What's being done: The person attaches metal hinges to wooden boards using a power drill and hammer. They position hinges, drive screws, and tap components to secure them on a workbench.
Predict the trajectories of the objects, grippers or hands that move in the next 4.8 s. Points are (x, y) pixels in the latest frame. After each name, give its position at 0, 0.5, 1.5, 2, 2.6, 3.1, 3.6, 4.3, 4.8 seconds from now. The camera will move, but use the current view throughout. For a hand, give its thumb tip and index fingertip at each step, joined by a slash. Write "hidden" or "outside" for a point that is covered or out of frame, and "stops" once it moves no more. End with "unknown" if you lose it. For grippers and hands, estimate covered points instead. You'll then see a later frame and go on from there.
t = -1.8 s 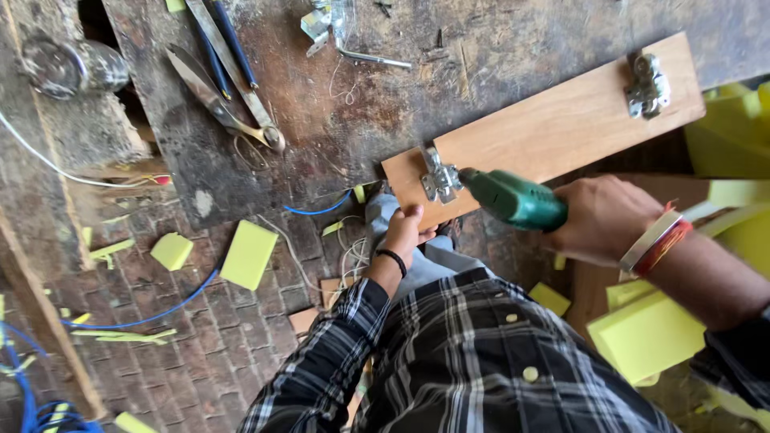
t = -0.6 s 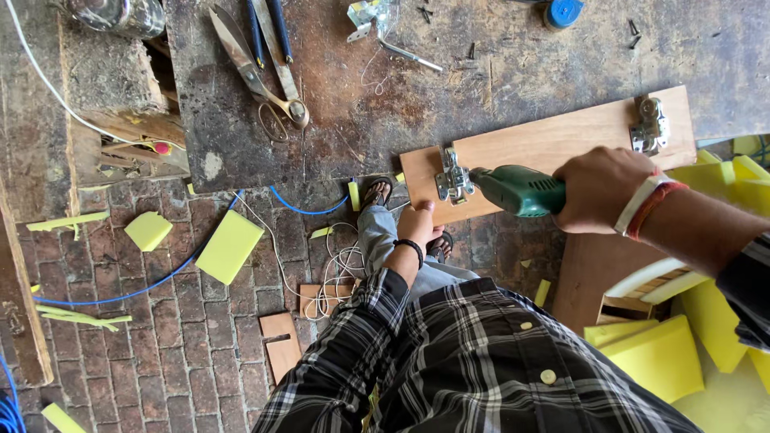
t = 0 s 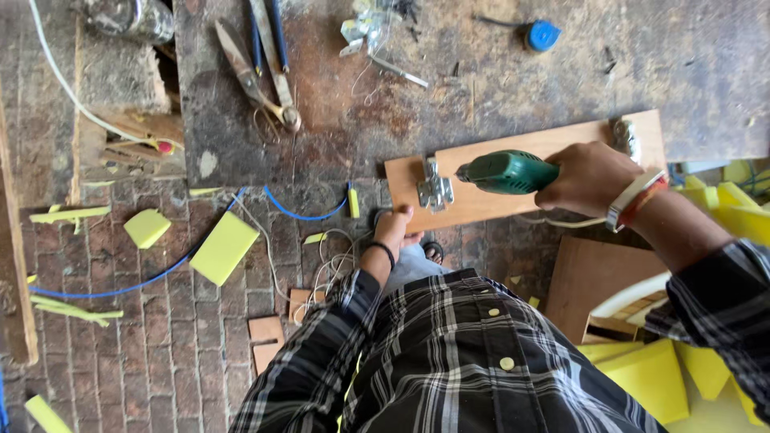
green power drill: (508, 173) (520, 145) (527, 121) (492, 136) (485, 132) (475, 135) (470, 137) (451, 134) (444, 132)
wooden board with two hinges: (529, 162) (519, 179) (481, 160) (481, 160) (481, 160) (481, 160) (481, 160) (481, 160) (478, 152)
left hand: (414, 205)/(415, 211) (401, 198)/(405, 205) (427, 60)/(422, 59) (387, 177)/(397, 174) (386, 174)/(396, 173) (408, 166)/(414, 157) (429, 170)/(401, 163) (362, 190)/(356, 194) (370, 182)/(380, 195)
right hand: (548, 201)/(554, 185) (559, 158)/(571, 155) (574, 133)/(563, 117) (540, 141)/(539, 131) (530, 135)/(532, 127) (515, 142)/(498, 126) (502, 143)/(498, 126) (490, 128)/(499, 117) (489, 106)/(485, 101)

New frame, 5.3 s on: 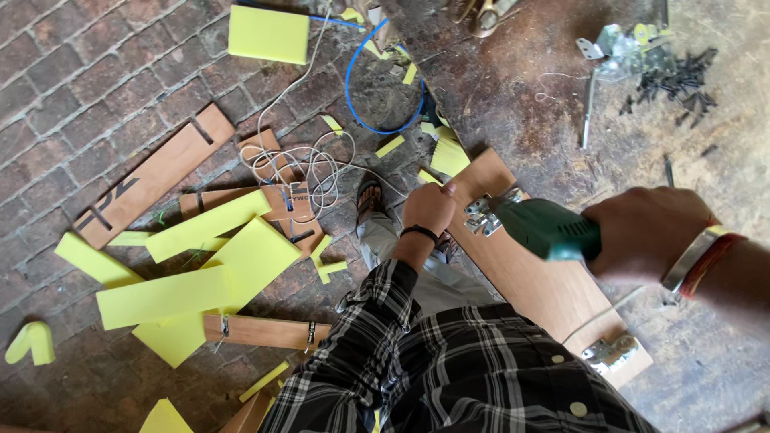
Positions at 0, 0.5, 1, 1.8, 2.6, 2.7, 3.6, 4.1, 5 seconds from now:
green power drill: (547, 229) (617, 207) (565, 121) (548, 131) stops
wooden board with two hinges: (541, 272) (530, 284) (553, 312) (562, 321) (724, 403) (727, 403) (736, 398) (730, 392) (724, 372)
wooden-handled hammer: outside outside outside outside outside outside (620, 425) (653, 426) (631, 414)
left hand: (452, 179)/(441, 199) (449, 192)/(444, 205) (445, 198)/(437, 209) (447, 170)/(439, 194) (611, 334)/(616, 322) (604, 323)/(609, 311) (610, 304)/(624, 290) (619, 312)/(627, 289) (610, 280)/(627, 266)
right hand: (607, 265)/(601, 253) (603, 267)/(582, 224) (566, 120)/(547, 95) (577, 355)/(584, 339) (731, 409)/(733, 401) (765, 421)/outside outside outside outside

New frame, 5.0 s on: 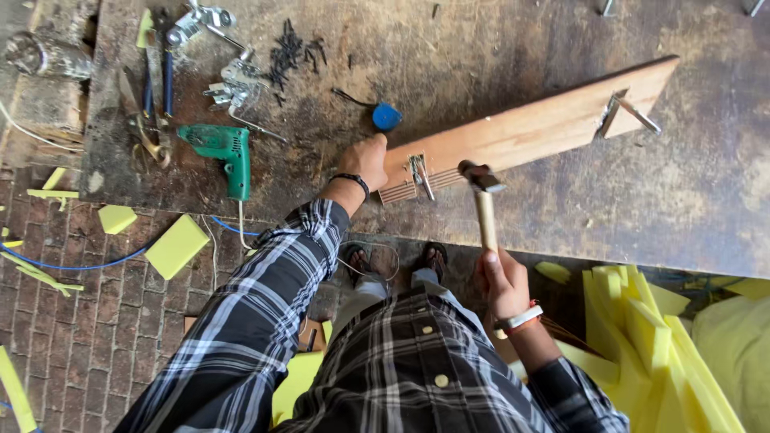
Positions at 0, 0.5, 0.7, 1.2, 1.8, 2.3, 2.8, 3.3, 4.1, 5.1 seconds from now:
wooden board with two hinges: (527, 130) (533, 134) (533, 135) (533, 140) (528, 143) (518, 95) (509, 88) (509, 79) stops
wooden-handled hammer: (487, 229) (464, 224) (429, 237) (439, 258) (536, 263) (619, 197) stops
left hand: (383, 167)/(380, 149) (390, 175)/(380, 151) (389, 171)/(386, 150) (390, 171)/(390, 149) (400, 170)/(388, 156) (393, 67)/(378, 48) (385, 63)/(366, 39) (364, 197)/(366, 197) (346, 217)/(353, 216) (360, 182)/(367, 186)
right hand: (492, 251)/(481, 270) (457, 254)/(445, 264) (439, 242)/(437, 266) (441, 265)/(440, 291) (517, 288)/(528, 283) (592, 207)/(612, 190) (528, 152)/(523, 149) (516, 164)/(522, 156) (399, 209)/(401, 200) (474, 141)/(473, 135)

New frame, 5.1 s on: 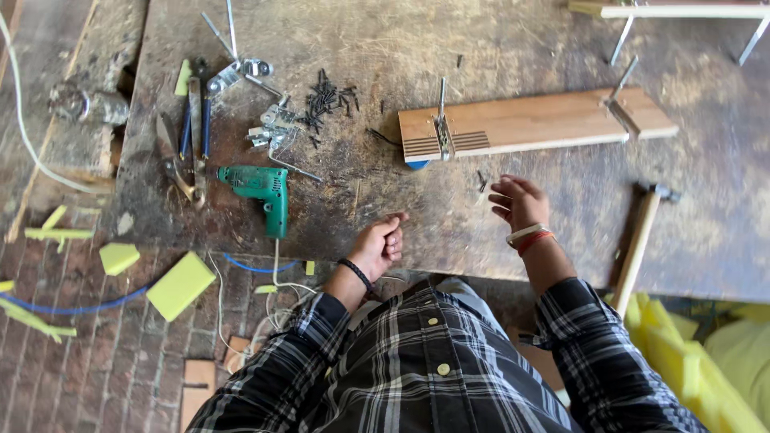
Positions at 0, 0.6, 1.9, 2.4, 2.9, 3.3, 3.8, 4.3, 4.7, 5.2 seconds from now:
wooden board with two hinges: (535, 124) (536, 122) hidden hidden hidden hidden hidden hidden hidden (655, 81)
slotted plywood board with black lettering: hidden (253, 381) (253, 381) (253, 381) (253, 381) (263, 364) (244, 381) (220, 379) (205, 341) (400, 263)
left hand: (396, 219)/(403, 222) (417, 246)/(422, 241) (323, 395)/(330, 381) outside outside outside (297, 430)/(300, 424) outside outside/(259, 420) (307, 395)/(309, 381)
right hand: (506, 179)/(502, 174) (547, 121)/(541, 123) (351, 290)/(348, 290) (285, 395)/(288, 390) (286, 379)/(288, 374) (273, 369)/(274, 357) (243, 387)/(239, 384) (259, 342)/(247, 336) (309, 329)/(286, 307) (507, 320)/(494, 288)

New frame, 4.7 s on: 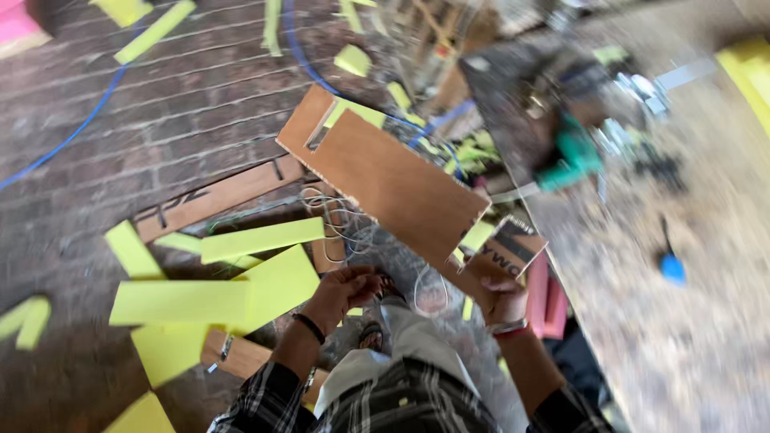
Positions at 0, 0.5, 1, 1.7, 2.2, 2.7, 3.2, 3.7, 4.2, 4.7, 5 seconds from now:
slotted plywood board with black lettering: (403, 195) (587, 350) (634, 362) (619, 333) (619, 333) (626, 358) stops
left hand: (360, 280)/(368, 273) (420, 307)/(433, 303) (513, 338)/(518, 338) (520, 360)/(526, 355) (496, 358)/(503, 353) (433, 338)/(440, 337) (374, 322)/(379, 317) (346, 311)/(350, 309) (427, 313)/(435, 308) (489, 259)/(488, 275) (502, 271)/(507, 267)
right hand: (490, 284)/(485, 253) outside outside (637, 424)/(642, 428) outside (600, 401)/(611, 396) (543, 361)/(549, 353) (517, 333)/(524, 324) (556, 399)/(563, 390) (612, 370)/(610, 361) (614, 332)/(609, 324)

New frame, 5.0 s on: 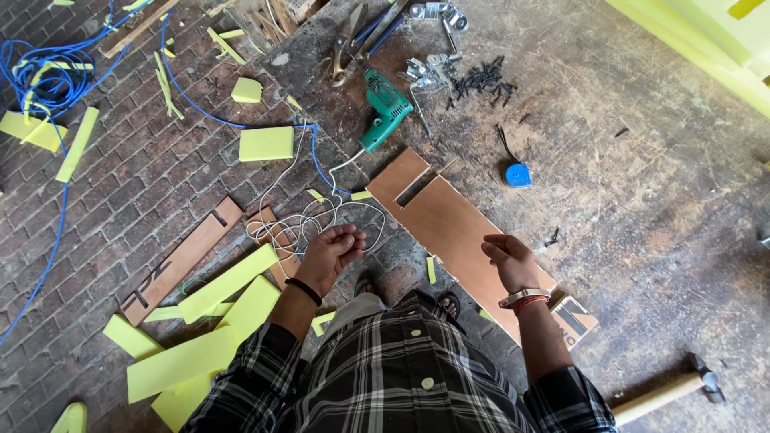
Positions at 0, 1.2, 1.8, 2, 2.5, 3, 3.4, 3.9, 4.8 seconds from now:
metal hinge with bent rod: (421, 75) (421, 75) (421, 75) (421, 75) (421, 75) (421, 75) (420, 99) (412, 77) (518, 278)
left hand: (348, 235)/(352, 228) (386, 189)/(404, 210) (452, 313)/(463, 340) outside (415, 342)/(423, 357) (406, 229)/(413, 234) (424, 114)/(424, 86) (419, 94)/(414, 79) (503, 264)/(490, 276)
right hand: (486, 246)/(486, 240) (416, 299)/(425, 295) (417, 394)/(423, 388) outside outside (441, 330)/(443, 324) (414, 253)/(419, 251) (413, 230)/(421, 230) (490, 348)/(473, 361)

